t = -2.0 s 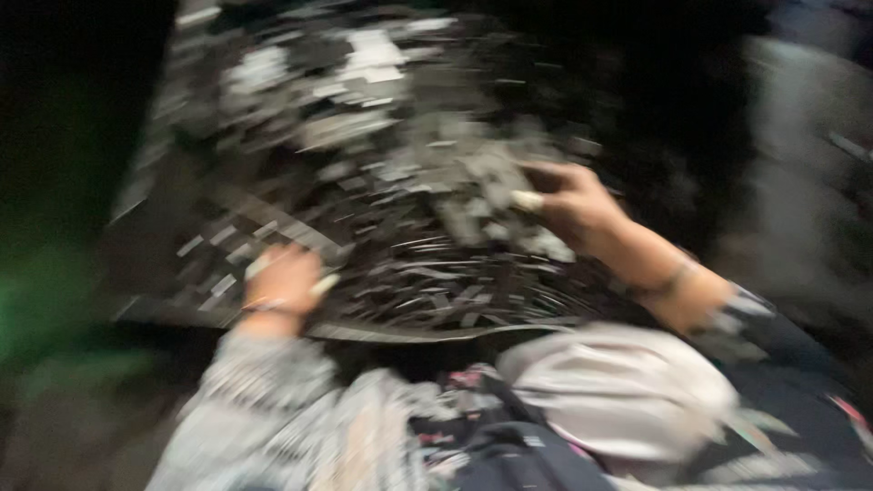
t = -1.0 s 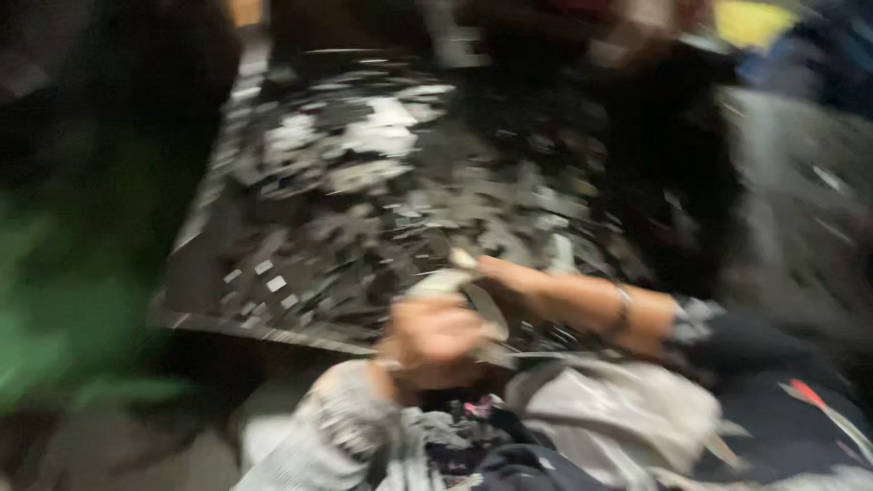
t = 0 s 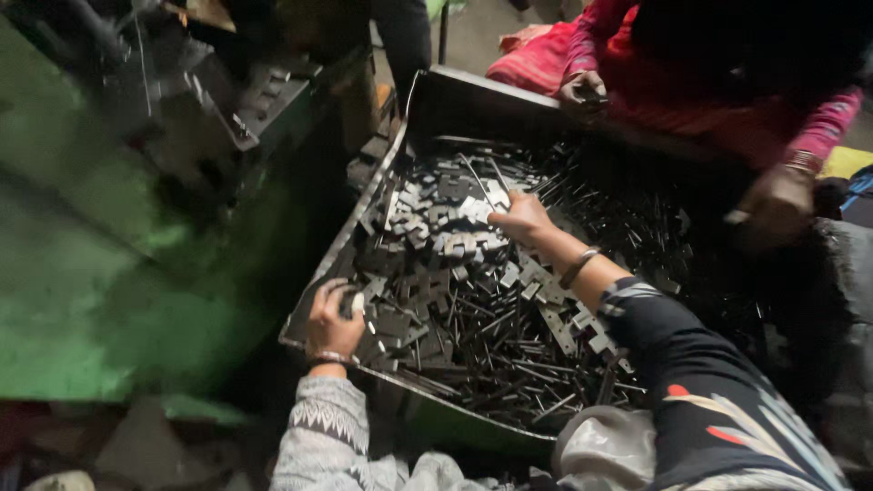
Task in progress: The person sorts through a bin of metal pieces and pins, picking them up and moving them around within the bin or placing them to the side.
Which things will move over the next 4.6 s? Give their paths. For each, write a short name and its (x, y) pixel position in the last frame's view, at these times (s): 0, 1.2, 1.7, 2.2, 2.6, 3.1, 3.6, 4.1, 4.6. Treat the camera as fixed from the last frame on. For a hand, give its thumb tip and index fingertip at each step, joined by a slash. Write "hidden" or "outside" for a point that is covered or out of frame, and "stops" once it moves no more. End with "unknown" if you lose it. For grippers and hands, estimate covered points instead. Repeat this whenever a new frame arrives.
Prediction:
U-shaped metal wire tongs: (487, 187) (415, 312) (469, 189) (457, 281) (415, 237) (414, 314) (510, 277) (592, 29) (577, 75)
left hand: (358, 299)/(352, 289) (348, 281)/(337, 271) (349, 278)/(342, 270) (343, 279)/(336, 271) (339, 279)/(334, 269) (333, 281)/(323, 266) stops
right hand: (491, 220)/(502, 205) (510, 317)/(477, 283) (495, 218)/(501, 209) (505, 308)/(490, 270) (484, 276)/(458, 225) (481, 331)/(473, 309) (562, 298)/(516, 262) (594, 99)/(591, 105) (565, 175)/(558, 156)

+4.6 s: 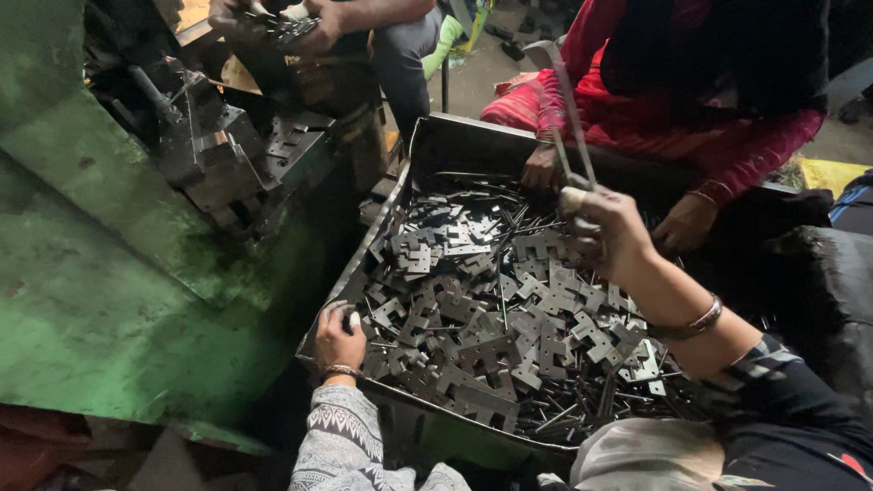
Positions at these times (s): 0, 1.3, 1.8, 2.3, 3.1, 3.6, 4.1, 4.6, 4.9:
U-shaped metal wire tongs: (565, 120) (464, 263) (475, 262) (504, 258) (520, 259) (525, 259) (530, 261) (539, 261) (543, 261)
right hand: (565, 206)/(557, 190) (497, 301)/(500, 287) (505, 306)/(508, 289) (532, 299)/(535, 284) (545, 299)/(543, 283) (550, 301)/(548, 286) (551, 302)/(555, 284) (554, 301)/(556, 285) (558, 302)/(559, 286)

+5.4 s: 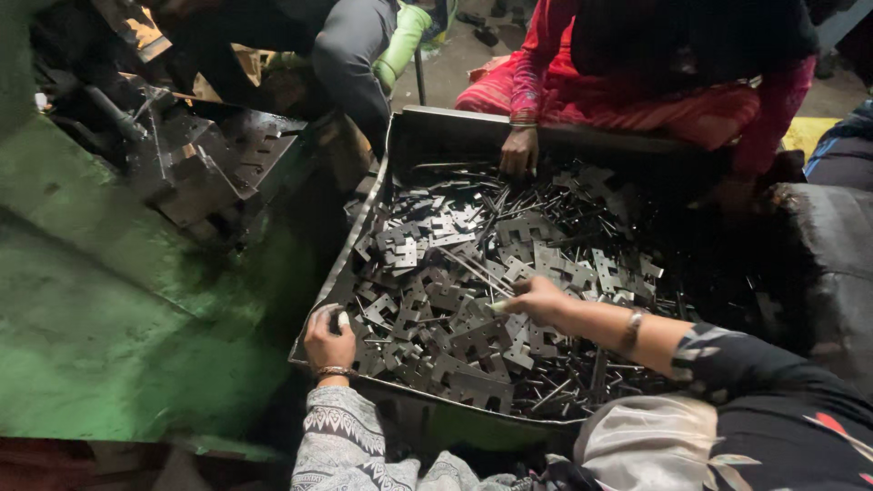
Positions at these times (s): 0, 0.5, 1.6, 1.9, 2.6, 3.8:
U-shaped metal wire tongs: (477, 273) (383, 348) stops
notched metal hinge plate: hidden hidden (510, 340) (510, 333) (564, 381) (509, 331)
left hand: (342, 316)/(337, 306) (324, 329)/(320, 323) (519, 389)/(518, 364) (510, 347)/(516, 331) (556, 382)/(552, 370) (484, 315)/(493, 304)
right hand: (498, 308)/(510, 292) (520, 320)/(502, 304) (605, 329)/(566, 312) (608, 330)/(577, 321) (632, 321)/(622, 314) (612, 329)/(601, 310)

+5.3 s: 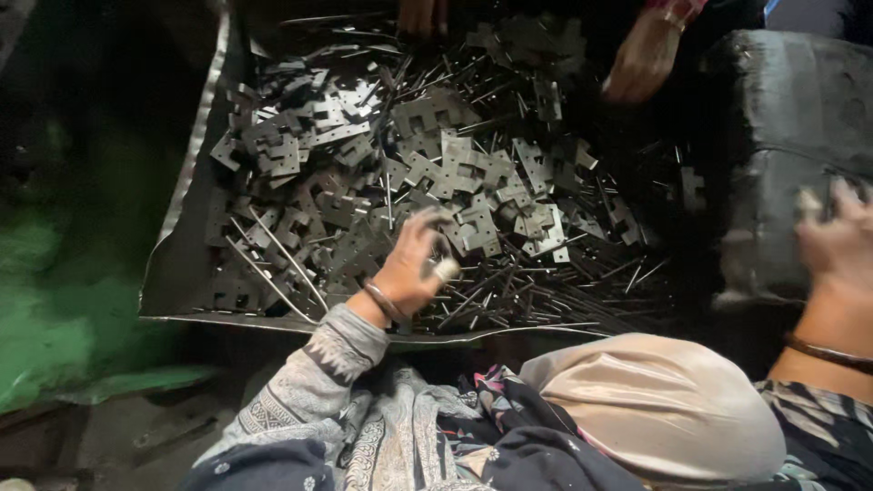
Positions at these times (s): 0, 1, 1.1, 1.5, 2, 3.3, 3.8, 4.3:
notched metal hinge plate: hidden (521, 292) (526, 282) (483, 246) (647, 161) hidden hidden hidden
notched metal hinge plate: hidden (615, 212) (601, 179) (503, 218) (646, 205) hidden hidden hidden
notched metal hinge plate: hidden hidden hidden hidden hidden (422, 191) (474, 268) (486, 195)
notched metal hinge plate: hidden hidden hidden hidden hidden (526, 204) (566, 199) (528, 182)
left hand: (448, 262)/(441, 244) (510, 290)/(506, 285) (512, 286)/(514, 277) (472, 221)/(491, 214) (409, 248)/(390, 211) (442, 214)/(441, 168) (479, 268)/(474, 268) (463, 201)/(477, 192)
right hand: (787, 235)/(813, 222) (640, 187)/(609, 191) (633, 183)/(617, 183) (526, 232)/(517, 192) (672, 192)/(648, 159) (533, 198)/(544, 164) (597, 198)/(589, 193) (538, 211)/(533, 180)

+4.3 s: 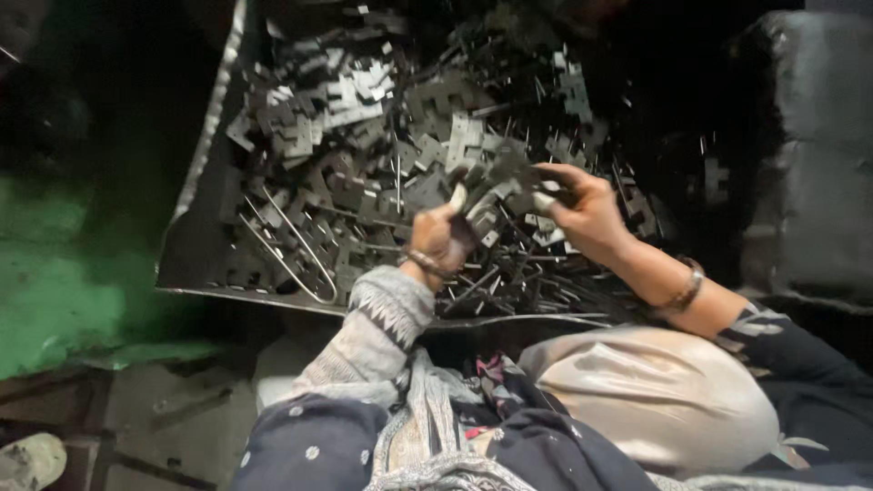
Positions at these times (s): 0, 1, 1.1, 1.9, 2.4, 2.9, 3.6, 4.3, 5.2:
notched metal hinge plate: hidden hidden hidden (501, 293) (513, 285) (449, 231) (504, 243) (567, 227) (598, 226)
notched metal hinge plate: hidden hidden hidden hidden hidden (579, 190) (548, 220) (552, 201) (581, 193)
left hand: (458, 200)/(471, 190) (438, 231)/(443, 205) (442, 231)/(455, 213) (486, 293)/(483, 288) (500, 293)/(493, 284) (474, 243)/(481, 230) (506, 252)/(492, 220) (421, 253)/(417, 227) (441, 214)/(440, 206)
right hand: (531, 209)/(526, 178) (860, 186)/outside (702, 177)/(711, 169) (591, 213)/(582, 186) (561, 226)/(553, 200) (584, 208)/(582, 181) (573, 227)/(559, 203) (583, 218)/(570, 201) (615, 211)/(604, 189)

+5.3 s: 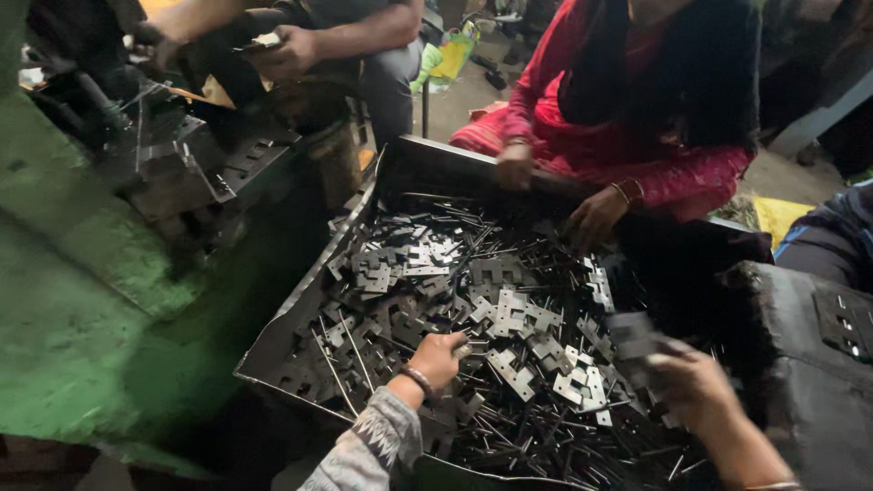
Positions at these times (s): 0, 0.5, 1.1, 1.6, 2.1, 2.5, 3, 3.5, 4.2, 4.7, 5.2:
notched metal hinge plate: hidden (458, 362) (437, 326) (498, 416) (486, 414) (495, 397) (436, 358) (431, 373) (425, 369) (426, 358) (442, 336)
notched metal hinge plate: hidden hidden hidden hidden hidden hidden hidden hidden (596, 352) (566, 323) (582, 149)
left hand: (469, 345)/(468, 338) (444, 369)/(441, 335) (444, 341)/(445, 324) (489, 413)/(483, 410) (476, 410)/(469, 408) (492, 401)/(491, 391) (441, 344)/(449, 345) (444, 358)/(451, 358) (437, 362)/(440, 359) (443, 348)/(446, 346) (443, 334)/(452, 327)
right hand: (660, 360)/(651, 339) (674, 359)/(677, 338) (610, 345)/(598, 315) (556, 390)/(546, 363) (581, 392)/(564, 372) (569, 410)/(557, 365) (586, 403)/(556, 371) (586, 392)/(560, 360) (595, 364)/(587, 342) (593, 344)/(581, 324) (601, 195)/(589, 155)

